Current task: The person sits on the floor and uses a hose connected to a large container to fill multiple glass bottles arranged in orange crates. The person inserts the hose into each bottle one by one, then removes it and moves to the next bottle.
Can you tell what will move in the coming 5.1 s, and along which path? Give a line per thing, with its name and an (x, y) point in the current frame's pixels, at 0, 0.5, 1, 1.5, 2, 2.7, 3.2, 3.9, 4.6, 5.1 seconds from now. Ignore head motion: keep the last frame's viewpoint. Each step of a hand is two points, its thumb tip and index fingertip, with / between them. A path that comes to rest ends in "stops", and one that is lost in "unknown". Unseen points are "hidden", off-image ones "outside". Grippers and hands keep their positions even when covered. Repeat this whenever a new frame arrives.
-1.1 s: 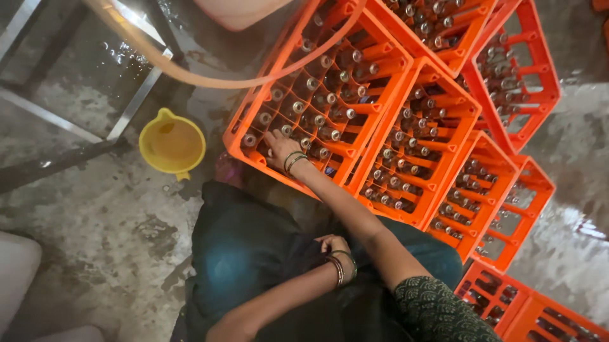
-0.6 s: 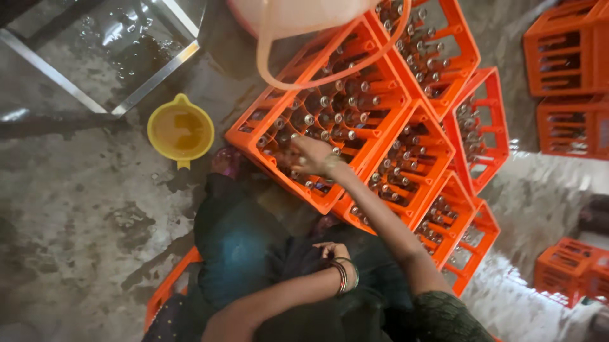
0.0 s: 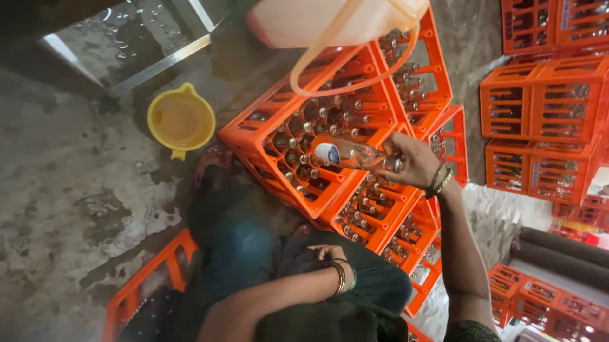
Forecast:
glass bottle: (350, 155) (348, 161) (302, 151) (277, 147) hidden hidden hidden hidden hidden hidden
glass bottle: (266, 134) (266, 134) (266, 134) (266, 134) (262, 133) (286, 134) (299, 135) (267, 132) stops
left hand: (325, 275)/(324, 263) (322, 276)/(322, 264) (307, 276)/(307, 264) (300, 269)/(300, 256) (301, 268)/(298, 255) (300, 270)/(299, 257) (302, 266)/(301, 254) (297, 263)/(296, 248) (290, 245)/(295, 229) (316, 220)/(328, 204)
right hand: (377, 174)/(393, 155) (373, 185)/(379, 165) (316, 171)/(317, 151) (278, 160)/(275, 145) (265, 144)/(269, 126) (286, 144)/(296, 133) (304, 148)/(316, 133) (276, 128)/(275, 113) (402, 256)/(408, 241) (387, 281)/(386, 266)

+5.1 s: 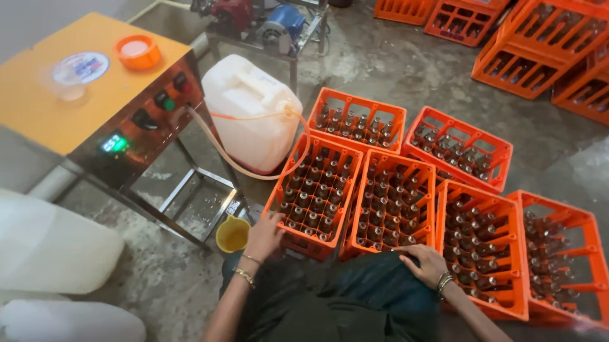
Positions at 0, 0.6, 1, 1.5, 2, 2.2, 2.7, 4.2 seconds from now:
thick translucent filling hose: (268, 178) (268, 178) (260, 186) (291, 194) (285, 218) (281, 229) (288, 204) (265, 224)
left hand: (284, 232)/(284, 219) (329, 234)/(328, 226) (322, 234)/(320, 223) (323, 228)/(319, 219) (307, 170)/(319, 167) (325, 179)/(327, 180) (261, 133)/(256, 118) (277, 107)/(281, 97)
right hand: (401, 255)/(398, 247) (316, 136)/(317, 125) (300, 122)/(300, 125) (336, 165)/(334, 168) (334, 208)/(330, 211) (338, 203)/(327, 208) (351, 193)/(345, 194) (327, 213)/(322, 214)

